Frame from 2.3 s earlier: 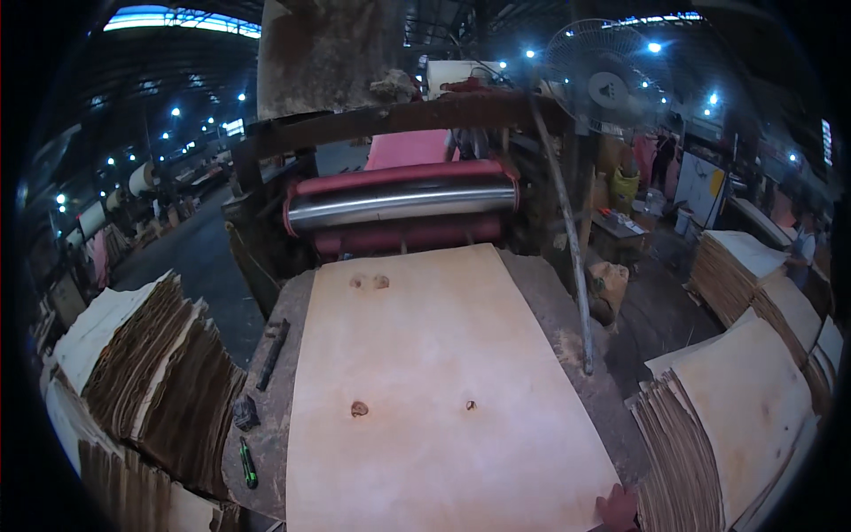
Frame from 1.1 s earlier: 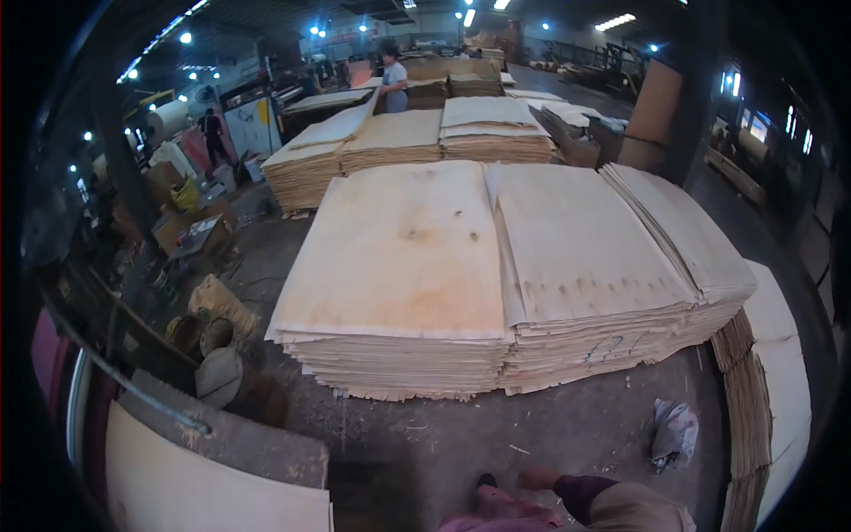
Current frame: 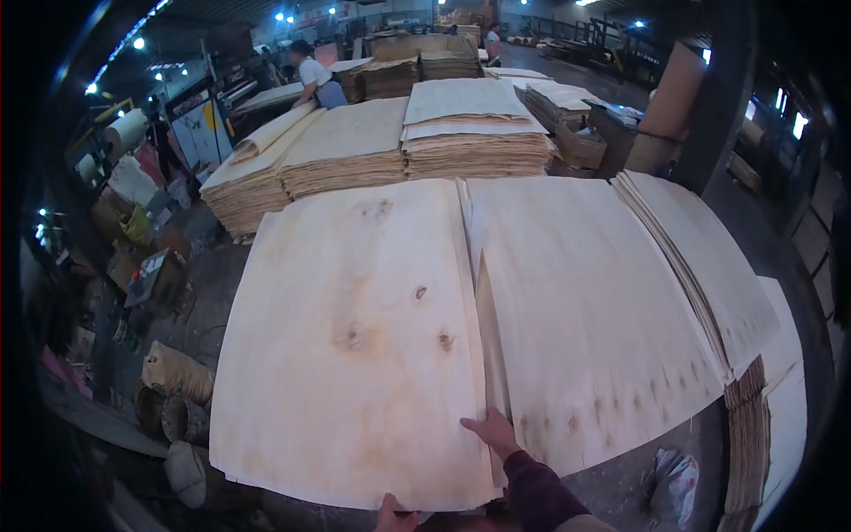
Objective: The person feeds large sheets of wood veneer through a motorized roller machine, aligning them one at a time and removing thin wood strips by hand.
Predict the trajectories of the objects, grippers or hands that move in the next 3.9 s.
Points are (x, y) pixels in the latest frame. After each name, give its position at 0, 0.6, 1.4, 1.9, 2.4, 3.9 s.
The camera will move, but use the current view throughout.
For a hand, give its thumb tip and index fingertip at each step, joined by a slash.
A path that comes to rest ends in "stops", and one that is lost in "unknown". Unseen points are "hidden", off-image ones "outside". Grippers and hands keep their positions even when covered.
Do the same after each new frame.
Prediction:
veneer sheet with yellow stain and dark knots: (352, 339) (359, 333) (339, 328) (396, 390) (502, 449) hidden
left hand: (395, 492)/(411, 490) (381, 497)/(395, 504) (330, 486)/(348, 478) (399, 526)/(417, 520) outside unknown
right hand: (465, 422)/(488, 414) (462, 421)/(465, 417) (453, 412)/(451, 412) (525, 423)/(515, 423) (646, 488)/(643, 481) outside

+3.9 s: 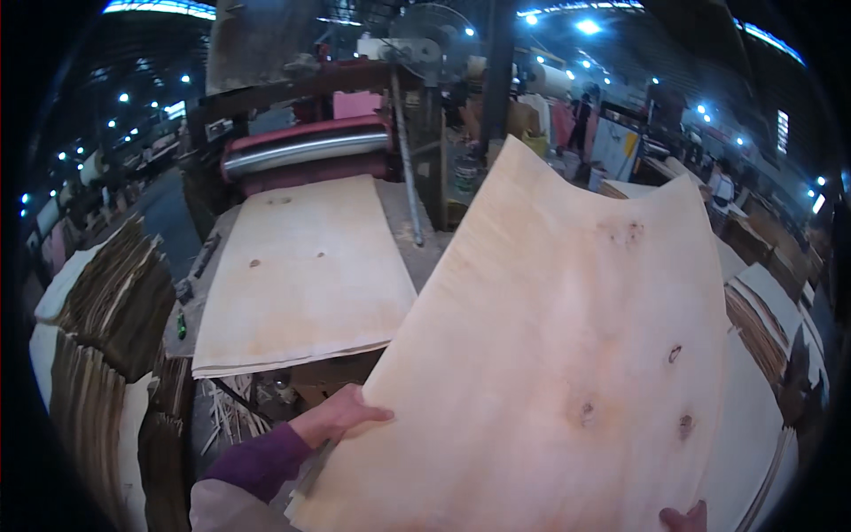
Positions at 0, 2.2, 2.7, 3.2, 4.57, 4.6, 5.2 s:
veneer sheet with yellow stain and dark knots: (558, 372) (340, 254) (364, 217) stops
knotty veneer sheet with dark streaks: (604, 269) (604, 269) (604, 269) (625, 266) (647, 295) (648, 294) (648, 288)
left hand: (392, 418)/(392, 411) (246, 271)/(243, 269) (438, 314)/(439, 317) (505, 302)/(503, 309) (524, 303)/(523, 315) (524, 302)/(523, 314) (550, 292)/(551, 302)
right hand: (667, 513)/(670, 504) (386, 329)/(409, 313) (502, 398)/(503, 399) (589, 368)/(592, 378) (617, 404)/(625, 420) (621, 404)/(628, 421) (618, 417)/(608, 421)

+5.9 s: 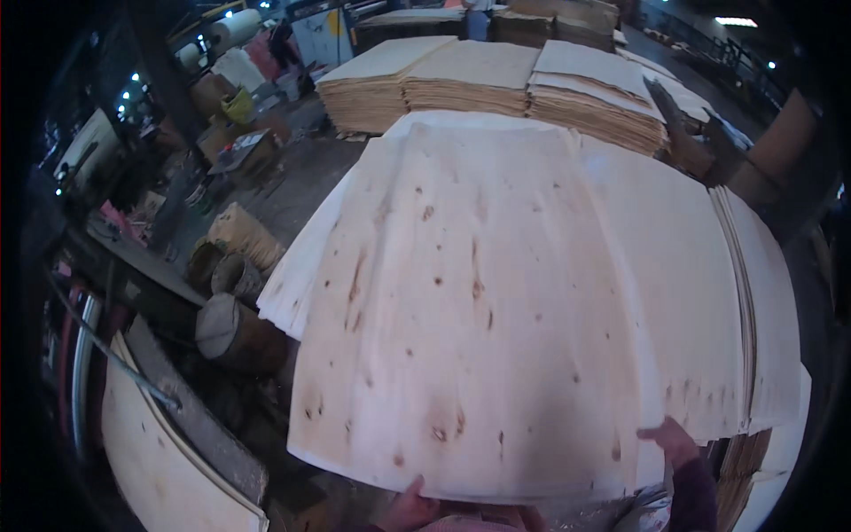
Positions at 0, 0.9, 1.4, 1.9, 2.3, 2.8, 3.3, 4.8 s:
knotty veneer sheet with dark streaks: (445, 306) (441, 300) (431, 325) (376, 502) outside hidden hidden hidden
left hand: (420, 476)/(431, 474) (318, 399)/(327, 397) (309, 398)/(313, 385) (294, 503)/(296, 490) outside unknown
right hand: (639, 434)/(635, 423) (626, 457)/(615, 438) (598, 452)/(610, 449) outside/(594, 518) outside outside (220, 487)/(227, 474) outside/(152, 529)

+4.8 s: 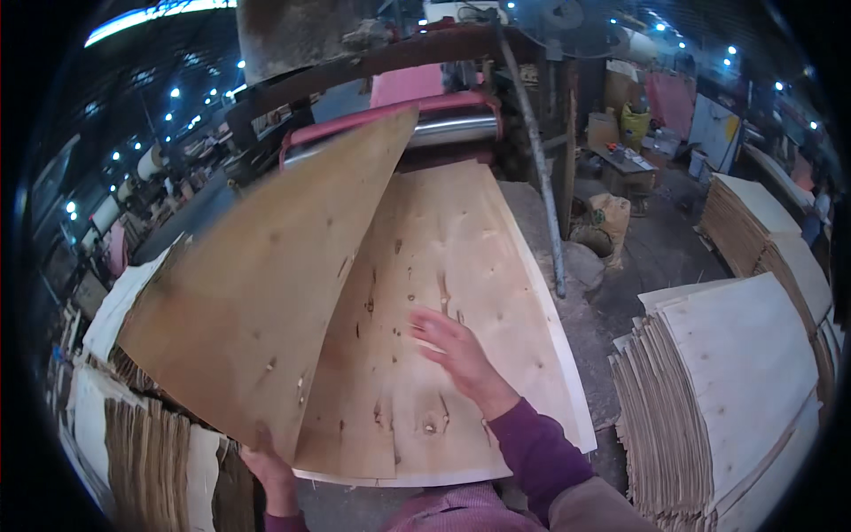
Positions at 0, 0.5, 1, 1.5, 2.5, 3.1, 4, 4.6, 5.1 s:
knotty veneer sheet with dark streaks: (286, 299) (250, 298) (376, 312) (386, 268) (395, 158) (395, 158) hidden hidden hidden
knotty veneer sheet with white taped edge: (472, 319) (472, 319) (472, 319) (472, 319) (417, 319) (391, 291) (373, 218) (377, 168) (377, 168)
tan veneer sheet with two small knots: hidden hidden hidden hidden hidden hidden (423, 397) (405, 332) (404, 312)
left hand: (261, 424)/(258, 413) (209, 419)/(214, 403) (311, 464)/(325, 457) (375, 414)/(390, 408) (369, 480)/(394, 487) (343, 474)/(355, 473) (368, 321)/(373, 324) (352, 484)/(376, 491) (349, 468)/(357, 464)
right hand: (427, 325)/(415, 316) (380, 402)/(385, 410) (520, 393)/(520, 400) (533, 344)/(531, 348) (529, 398)/(530, 399) (573, 406)/(562, 397) (560, 434)/(576, 414) (547, 377)/(538, 361) (574, 407)/(564, 390)

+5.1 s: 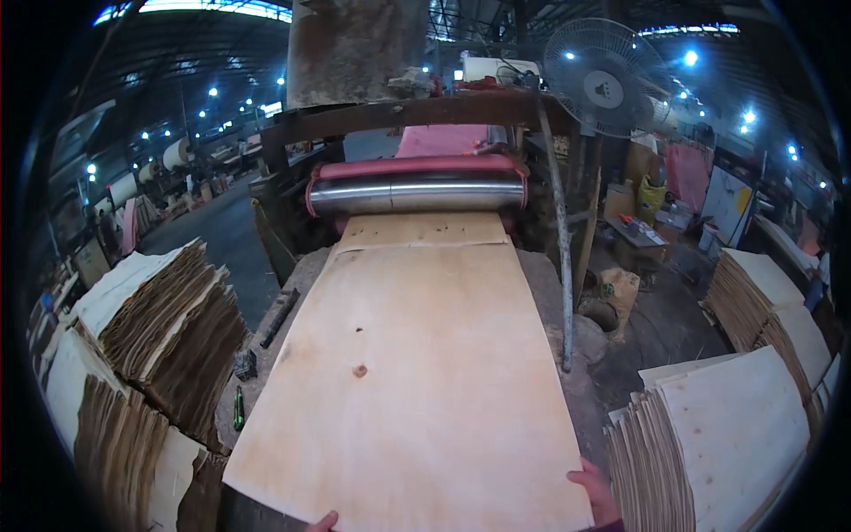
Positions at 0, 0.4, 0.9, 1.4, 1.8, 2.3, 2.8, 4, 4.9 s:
tan veneer sheet with two small knots: (415, 372) (407, 345) (406, 298) (409, 249) (409, 249) (409, 249) hidden hidden hidden
pale whitish veneer sheet: hidden hidden (420, 461) (415, 408) (421, 381) (420, 357) (406, 322) (420, 239) hidden
veneer sheet with round brown knots: hidden hidden hidden hidden hidden hidden (411, 490) (414, 386) (405, 330)
left hand: (334, 510)/(343, 507) (335, 471)/(347, 472) (364, 388)/(371, 393) (353, 485)/(378, 493) (294, 489)/(320, 480) (331, 525)/(341, 520) (345, 422)/(344, 413) (298, 500)/(312, 493) (348, 445)/(352, 437)
right hand: (569, 476)/(561, 460) (571, 431)/(564, 419) (557, 489)/(574, 472) (588, 466)/(580, 457) (598, 459)/(583, 439) (601, 462)/(589, 439) (543, 485)/(553, 471) (581, 434)/(565, 424) (545, 482)/(562, 462)

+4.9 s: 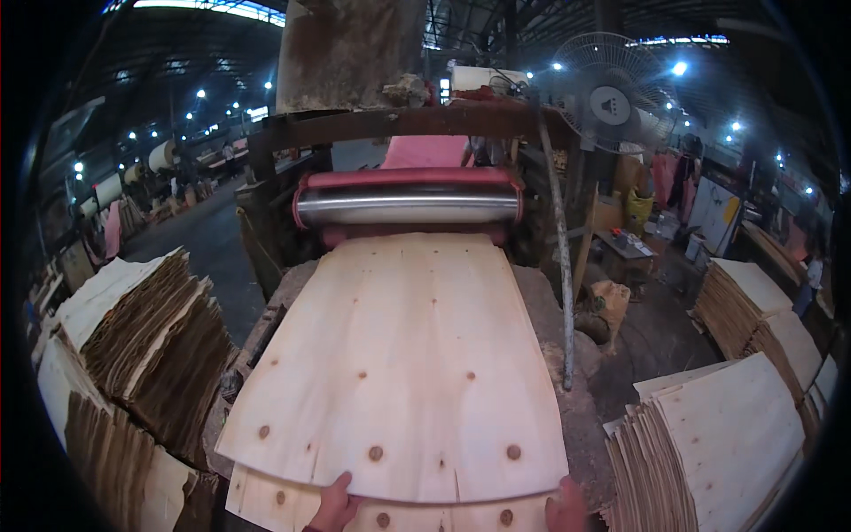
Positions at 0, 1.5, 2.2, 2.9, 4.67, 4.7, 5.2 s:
veneer sheet with yellow stain and dark knots: hidden hidden (398, 511) (416, 445) (421, 328) (423, 324) (434, 286)
veneer sheet with round brown knots: (406, 356) (419, 249) hidden hidden hidden hidden hidden
veneer sheet with round brown knots: (406, 517) (410, 405) (403, 352) (419, 293) hidden hidden hidden
light veneer sheet with faint stains: hidden hidden hidden hidden (424, 492) (424, 492) (430, 436)
left hand: (346, 473)/(350, 464) outside/(334, 528) (342, 463)/(350, 457) (371, 494)/(384, 497) (347, 411)/(356, 415) (345, 403)/(354, 408) outside
right hand: (552, 501)/(568, 481) (565, 489)/(559, 484) (550, 505)/(560, 489) (571, 503)/(577, 492) (552, 524)/(562, 510) (552, 525)/(561, 511) (561, 485)/(553, 480)

